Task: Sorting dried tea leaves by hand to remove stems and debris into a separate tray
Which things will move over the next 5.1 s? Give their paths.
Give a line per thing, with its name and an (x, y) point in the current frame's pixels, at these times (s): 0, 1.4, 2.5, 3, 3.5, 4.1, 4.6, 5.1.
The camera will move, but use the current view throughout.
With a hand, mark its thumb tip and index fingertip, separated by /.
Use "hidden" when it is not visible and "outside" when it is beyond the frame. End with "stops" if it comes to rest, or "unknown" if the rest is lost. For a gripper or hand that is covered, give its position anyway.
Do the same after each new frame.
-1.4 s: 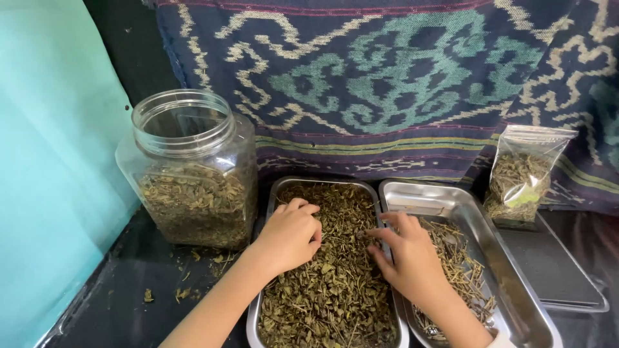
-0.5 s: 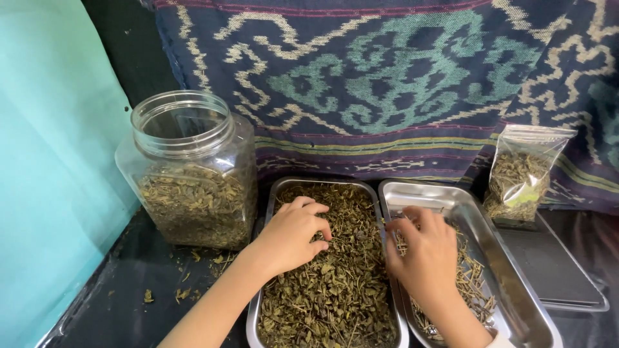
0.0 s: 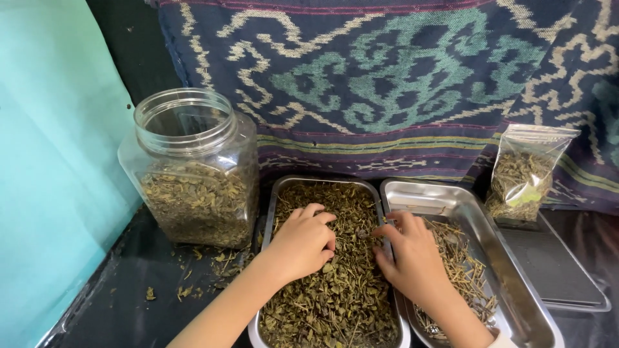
left hand: (330, 256)/(330, 256) (314, 235)/(326, 230) (325, 244)/(329, 238) (336, 246)/(335, 242) (341, 247)/(341, 241) (316, 228)/(316, 225) (318, 242)/(323, 241) (327, 237)/(322, 232)
right hand: (376, 253)/(376, 237) (344, 256)/(345, 250) (378, 235)/(377, 229) (369, 241)/(364, 230) (353, 253)/(354, 248) (397, 249)/(398, 231) (356, 261)/(358, 253) (357, 256)/(358, 250)

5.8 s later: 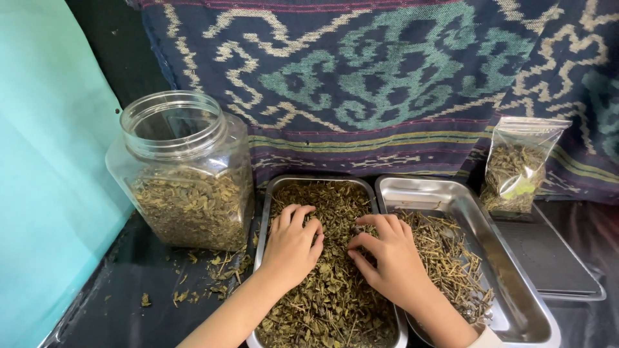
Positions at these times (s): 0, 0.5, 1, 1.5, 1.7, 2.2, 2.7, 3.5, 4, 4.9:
left hand: (321, 238)/(318, 233) (324, 242)/(322, 237) (336, 245)/(335, 238) (335, 241)/(335, 235) (338, 244)/(336, 237) (313, 217)/(309, 216) (308, 244)/(298, 243) (339, 243)/(337, 241) (345, 247)/(336, 241) (325, 238)/(323, 232)
right hand: (351, 255)/(352, 248) (350, 256)/(351, 250) (349, 249)/(349, 235) (356, 244)/(353, 234) (351, 248)/(346, 234) (374, 230)/(375, 222) (398, 242)/(402, 239) (351, 252)/(351, 236) (358, 246)/(358, 240) (352, 250)/(352, 235)

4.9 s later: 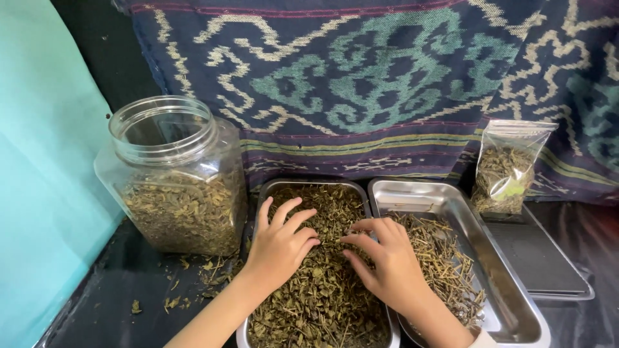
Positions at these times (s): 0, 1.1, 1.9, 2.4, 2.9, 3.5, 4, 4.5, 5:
left hand: (318, 242)/(316, 235) (264, 229)/(275, 210) (272, 225)/(275, 210) (330, 247)/(328, 242) (338, 251)/(332, 247) (282, 224)/(285, 224) (310, 232)/(312, 235) (330, 247)/(333, 233) (259, 234)/(276, 224)
right hand: (344, 253)/(344, 238) (390, 233)/(395, 224) (381, 240)/(386, 229) (347, 254)/(346, 234) (348, 252)/(346, 241) (397, 228)/(397, 216) (368, 243)/(367, 222) (351, 252)/(350, 244) (412, 241)/(409, 237)

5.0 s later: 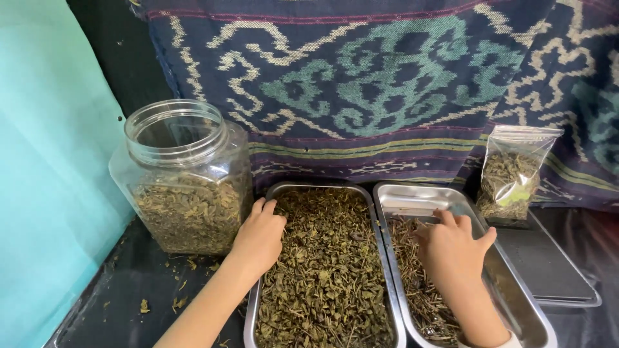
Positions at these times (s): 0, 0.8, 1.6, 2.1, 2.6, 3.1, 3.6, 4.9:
left hand: (265, 235)/(282, 226) (272, 225)/(280, 220) (281, 218)/(286, 211) (294, 224)/(292, 217) (296, 227)/(294, 226) (304, 216)/(305, 217) (348, 255)/(347, 256) (336, 247)/(334, 246)
right hand: (417, 244)/(414, 240) (400, 246)/(397, 241) (403, 251)/(396, 243) (407, 255)/(395, 246) (399, 254)/(393, 246) (387, 242)/(385, 232) (352, 257)/(347, 241) (375, 244)/(375, 241)

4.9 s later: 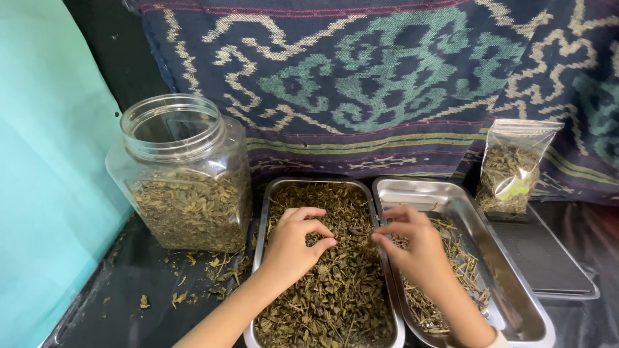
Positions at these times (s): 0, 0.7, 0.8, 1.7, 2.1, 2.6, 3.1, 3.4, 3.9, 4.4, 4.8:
left hand: (334, 242)/(333, 241) (328, 232)/(329, 231) (337, 235)/(338, 234) (331, 264)/(328, 262) (333, 265)/(328, 263) (336, 256)/(333, 253) (334, 254)/(345, 238) (334, 252)/(335, 249) stops
right hand: (374, 238)/(374, 235) (394, 235)/(390, 223) (373, 242)/(367, 227) (411, 248)/(421, 243) (349, 268)/(347, 264) (351, 255)/(352, 250) (402, 238)/(398, 223) (367, 254)/(365, 251) (369, 242)/(357, 217) (358, 227)/(355, 217) (355, 227)/(353, 223)

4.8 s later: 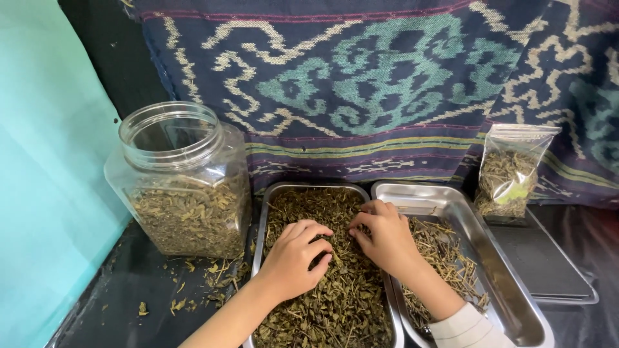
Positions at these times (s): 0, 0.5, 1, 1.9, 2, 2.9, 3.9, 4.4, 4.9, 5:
small dark round piece of debris: (353, 232) (359, 224) (406, 229) hidden hidden hidden hidden hidden hidden hidden
left hand: (331, 255)/(330, 252) (331, 256)/(330, 253) (324, 248)/(325, 245) (318, 243)/(317, 241) (316, 242)/(315, 241) (320, 243)/(318, 242) (320, 242)/(318, 240) (316, 245)/(312, 248) (317, 242)/(322, 232) (320, 242)/(328, 232)
right hand: (354, 232)/(352, 228) (362, 225)/(361, 223) (409, 231)/(402, 233) (410, 239)/(406, 239) (406, 240)/(403, 236) (385, 247)/(374, 235) (411, 227)/(419, 224) (370, 247)/(365, 220) (372, 253)/(369, 245) (370, 251)/(368, 247)

